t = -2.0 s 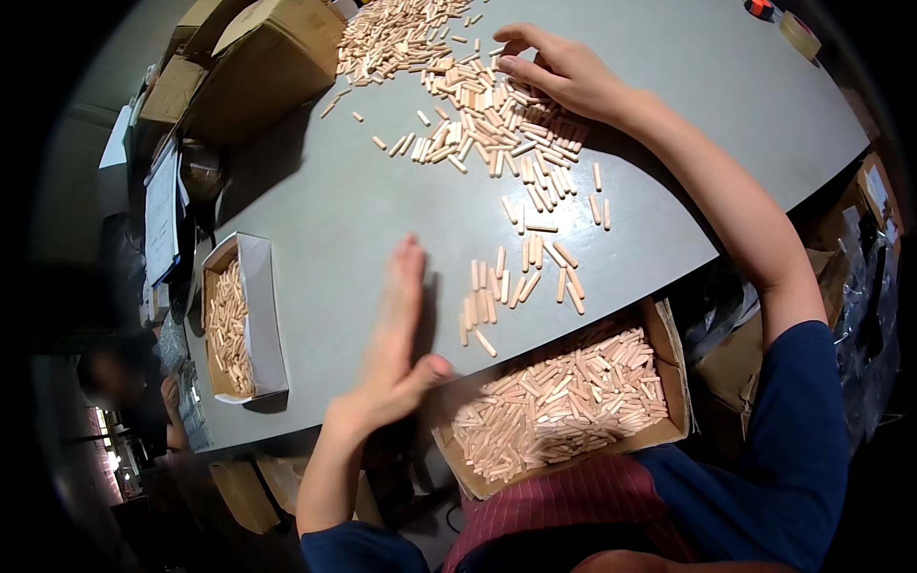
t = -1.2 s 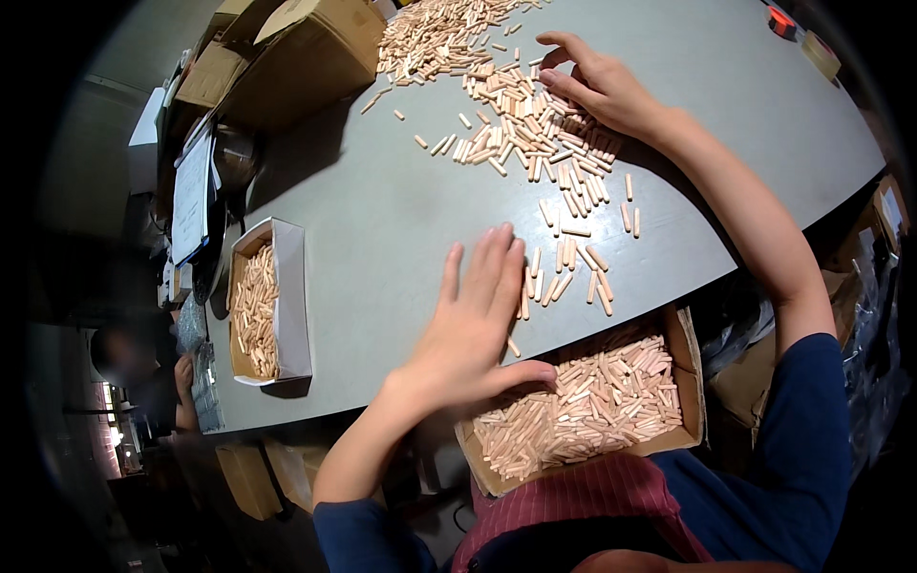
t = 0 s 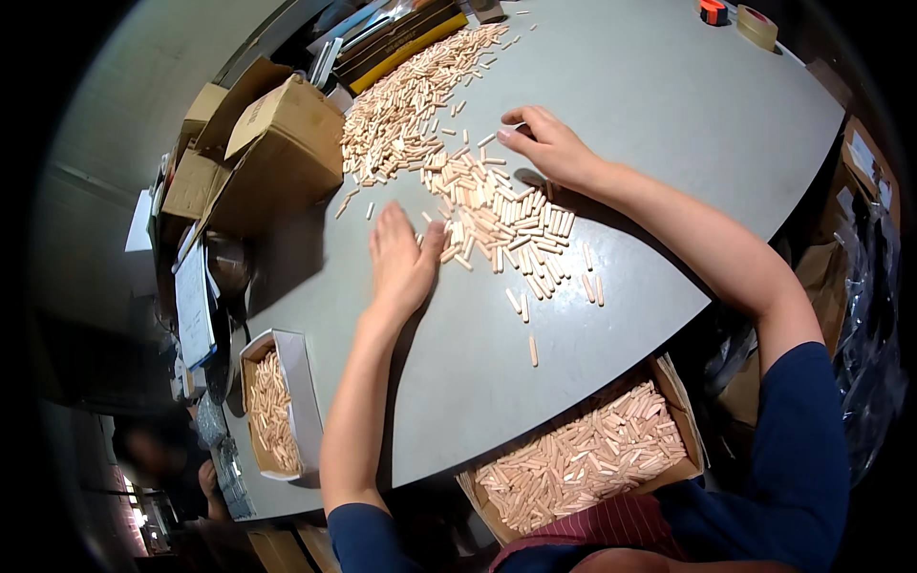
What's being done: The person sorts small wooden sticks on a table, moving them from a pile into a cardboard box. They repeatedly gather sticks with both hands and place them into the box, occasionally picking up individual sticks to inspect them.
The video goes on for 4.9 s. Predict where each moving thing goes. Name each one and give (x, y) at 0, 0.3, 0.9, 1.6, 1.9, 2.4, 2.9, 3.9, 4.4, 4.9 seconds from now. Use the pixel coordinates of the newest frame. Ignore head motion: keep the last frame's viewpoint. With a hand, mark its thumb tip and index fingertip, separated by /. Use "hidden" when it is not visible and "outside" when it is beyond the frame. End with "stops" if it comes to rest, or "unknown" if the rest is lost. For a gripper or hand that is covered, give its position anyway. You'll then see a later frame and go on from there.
bunch of small wooden sticks: (494, 226) (526, 245) (515, 304) (500, 326) (503, 324) (522, 322) (513, 363) stops
left hand: (440, 227)/(395, 206) (511, 256)/(480, 203) (519, 393)/(470, 310) (502, 419)/(440, 354) (528, 380)/(470, 299) (549, 402)/(535, 316) (467, 409)/(434, 351) (500, 330)/(487, 324) (450, 328)/(446, 318) (343, 403)/(327, 381)
right hand: (499, 133)/(505, 123) (488, 158)/(491, 145) (475, 185)/(473, 159) (483, 159)/(485, 141) (484, 160)/(487, 137) (483, 169)/(486, 168) (487, 153)/(487, 144) (494, 173)/(489, 163) (499, 168)/(487, 152) (504, 164)/(491, 143)

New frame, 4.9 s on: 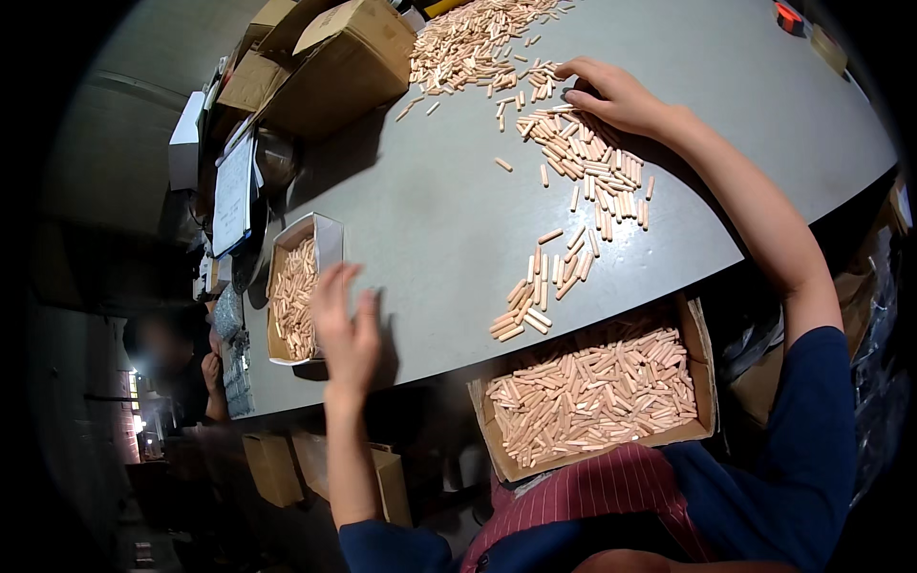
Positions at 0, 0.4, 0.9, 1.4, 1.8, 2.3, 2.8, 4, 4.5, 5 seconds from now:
bunch of small wooden sticks: (545, 284) (549, 279) (544, 278) (578, 317) hidden hidden hidden hidden hidden hidden
bunch of small wooden sticks: (593, 165) (593, 165) (593, 165) (593, 165) (593, 165) (577, 147) (559, 239) (568, 267) stops
left hand: (369, 293)/(358, 269) (513, 289)/(497, 229) (493, 215)/(526, 199) (558, 337)/(592, 298) (595, 315)/(610, 255) (632, 202)/(622, 148) (574, 316)/(590, 248) (483, 278)/(476, 218) (452, 295)/(442, 248) (500, 310)/(494, 270)

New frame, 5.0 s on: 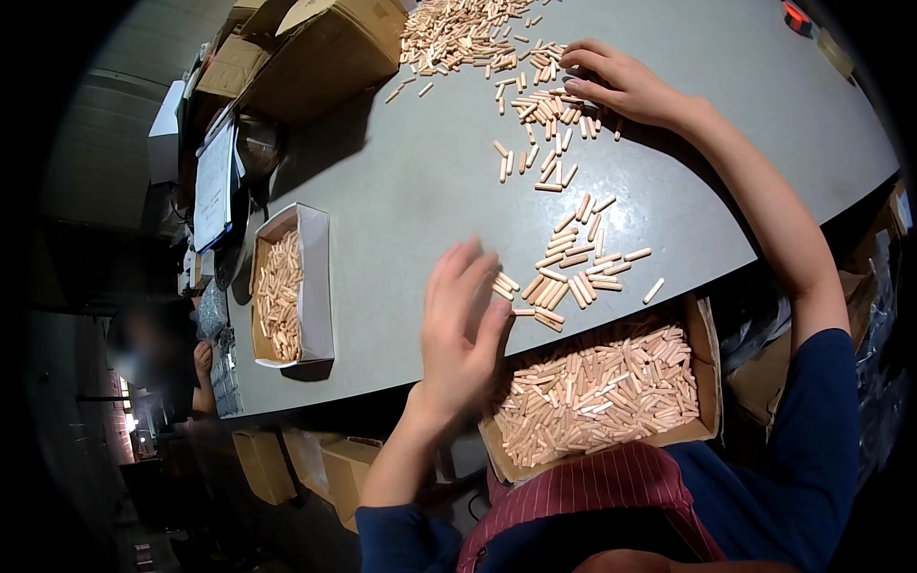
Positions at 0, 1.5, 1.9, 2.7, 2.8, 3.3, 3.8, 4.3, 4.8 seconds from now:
bunch of small wooden sticks: (573, 265) (573, 265) (573, 265) (577, 260) (577, 262) (581, 271) (590, 260) (618, 322) hidden
left hand: (501, 306)/(494, 264) (474, 303)/(473, 294) (243, 305)/(236, 299) (585, 345)/(575, 249) (583, 356)/(584, 264) (515, 341)/(468, 248) (602, 312)/(588, 202) (633, 364)/(668, 325) (515, 221)/(460, 156)
right hand: (571, 83)/(569, 72) (569, 96)/(562, 74) (568, 95)/(558, 68) (566, 98)/(554, 62) (567, 102)/(554, 68) (566, 96)/(555, 56) (563, 95)/(554, 44) (568, 84)/(569, 80) (571, 67)/(577, 34)

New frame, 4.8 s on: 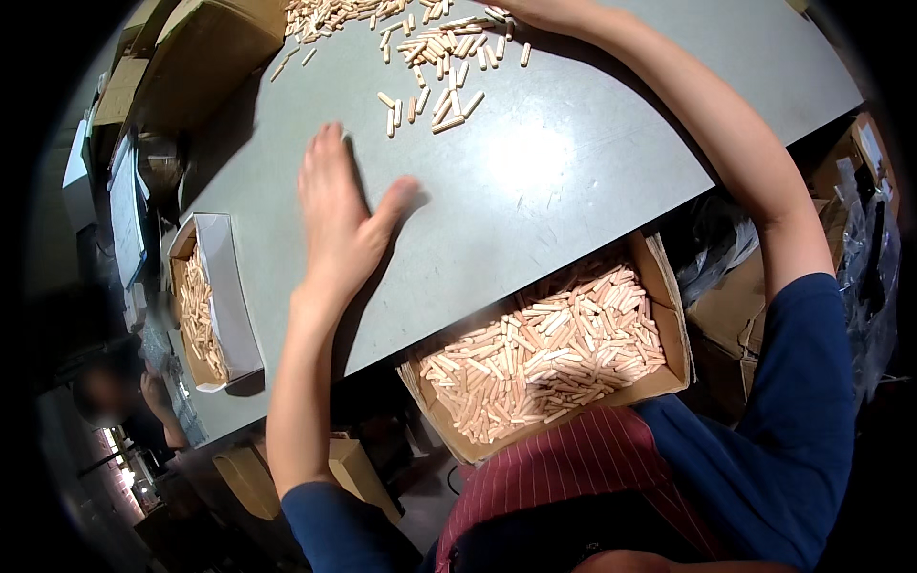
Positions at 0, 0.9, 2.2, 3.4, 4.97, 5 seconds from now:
bunch of small wooden sticks: (444, 60) (460, 51) (450, 144) (459, 185) (478, 177) (477, 177)
left hand: (417, 176)/(349, 117) (498, 70)/(468, 35) (492, 225)/(430, 117) (329, 149)/(350, 128) (430, 226)/(408, 132) (433, 224)/(410, 130)
right hand: outside (433, 49)/(423, 6) outside/(432, 8) (423, 52)/(397, 112) (440, 24)/(431, 49) (439, 23)/(430, 48)

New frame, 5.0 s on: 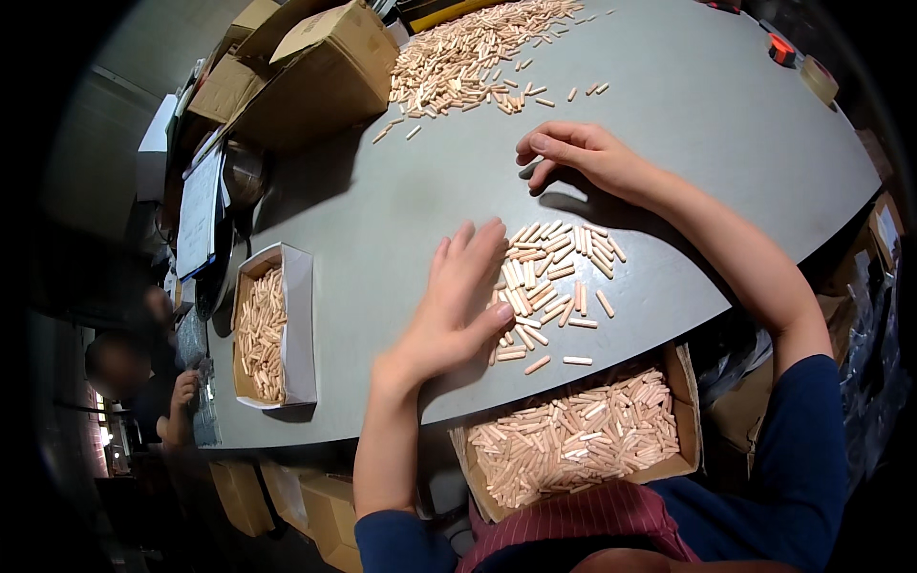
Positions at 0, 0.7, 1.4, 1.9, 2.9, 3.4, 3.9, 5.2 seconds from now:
left hand: (507, 316)/(500, 231) (575, 367)/(576, 274) (462, 381)/(429, 323) (496, 406)/(479, 345) (477, 402)/(481, 359) (477, 370)/(474, 356) (464, 371)/(470, 373) (489, 342)/(491, 329)
right hand: (536, 141)/(522, 158) (536, 136)/(521, 150) (537, 127)/(525, 139) (541, 129)/(525, 136) (538, 137)/(528, 151) (537, 143)/(527, 150) (539, 151)/(525, 142) (541, 161)/(532, 161)

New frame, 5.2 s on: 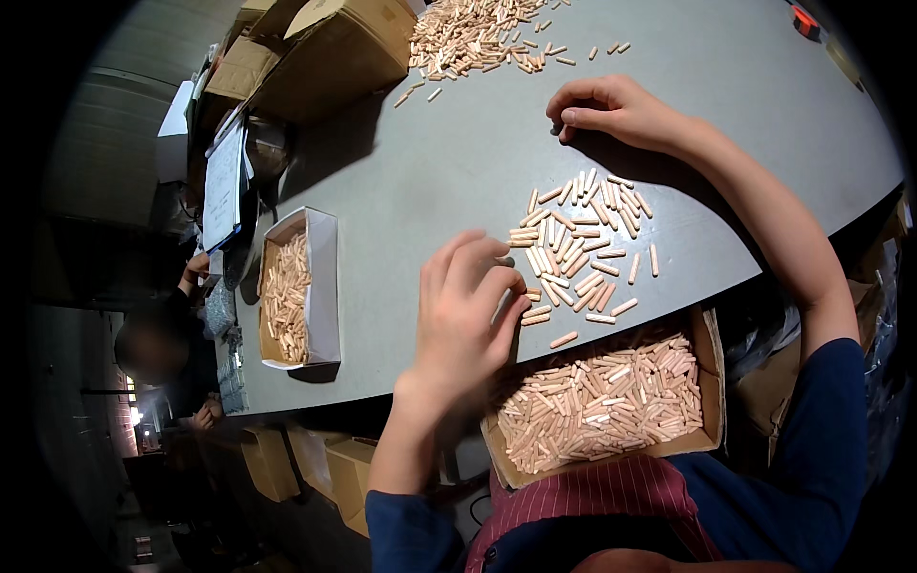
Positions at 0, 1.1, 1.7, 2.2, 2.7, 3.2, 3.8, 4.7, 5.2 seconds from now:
bunch of small wooden sticks: (580, 246) (580, 246) (580, 246) (580, 246) (580, 246) (580, 246) (580, 246) (592, 232) (598, 223)
left hand: (512, 298)/(514, 284) (298, 312)/(277, 287) (445, 313)/(487, 265) (494, 346)/(504, 290) (535, 400)/(563, 370) (606, 379)/(620, 314) (485, 222)/(436, 171) (574, 312)/(547, 217) (607, 283)/(613, 200)
right hand: (564, 118)/(556, 119) (572, 115)/(555, 110) (572, 110)/(558, 105) (571, 108)/(556, 103) (568, 111)/(554, 107) (569, 112)/(555, 110) (564, 96)/(550, 80) (557, 96)/(550, 86) (555, 96)/(552, 100)

